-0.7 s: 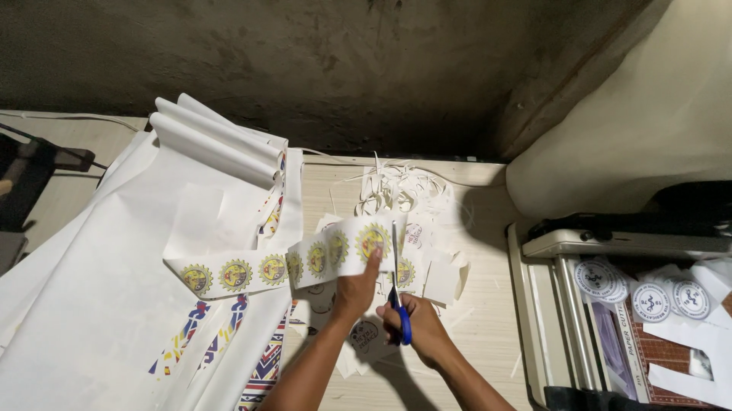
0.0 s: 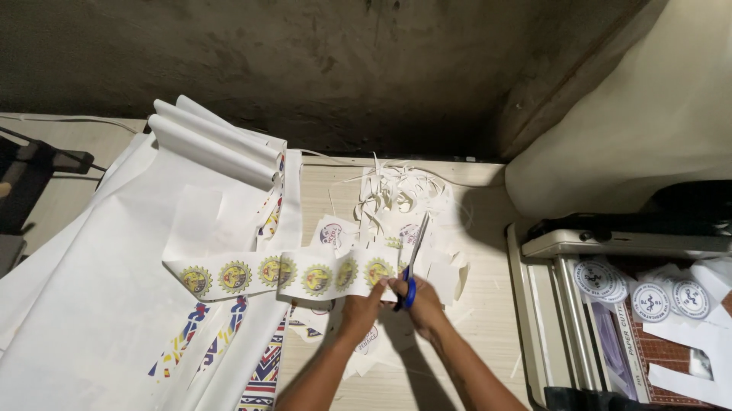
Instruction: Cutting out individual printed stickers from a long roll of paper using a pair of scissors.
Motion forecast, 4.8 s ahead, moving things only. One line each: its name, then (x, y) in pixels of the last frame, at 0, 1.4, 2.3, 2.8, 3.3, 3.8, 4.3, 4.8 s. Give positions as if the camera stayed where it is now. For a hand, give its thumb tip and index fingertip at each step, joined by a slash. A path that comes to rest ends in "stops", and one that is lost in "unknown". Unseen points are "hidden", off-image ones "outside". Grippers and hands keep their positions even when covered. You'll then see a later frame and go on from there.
blue-handled scissors: (409, 274) (392, 299) (387, 304) (423, 250) (385, 322) (388, 304) (393, 292) (410, 276)
yellow gear sticker piece: (379, 272) (405, 232) (397, 268) (397, 270) (397, 272) (397, 272) hidden hidden
yellow gear sticker piece: (345, 274) (364, 235) (360, 269) (396, 261) (395, 239) (400, 239) (410, 260) hidden
left hand: (379, 278)/(377, 274) (365, 246)/(367, 240) (363, 277)/(367, 286) (364, 268)/(365, 268) (365, 252)/(363, 247) (372, 252)/(376, 253) (382, 268)/(379, 261) (383, 284)/(381, 280)
right hand: (391, 281)/(391, 286) (376, 320)/(384, 324) (375, 313)/(378, 323) (404, 266)/(411, 269) (370, 345)/(376, 348) (373, 324)/(380, 328) (379, 310)/(385, 317) (392, 284)/(390, 289)

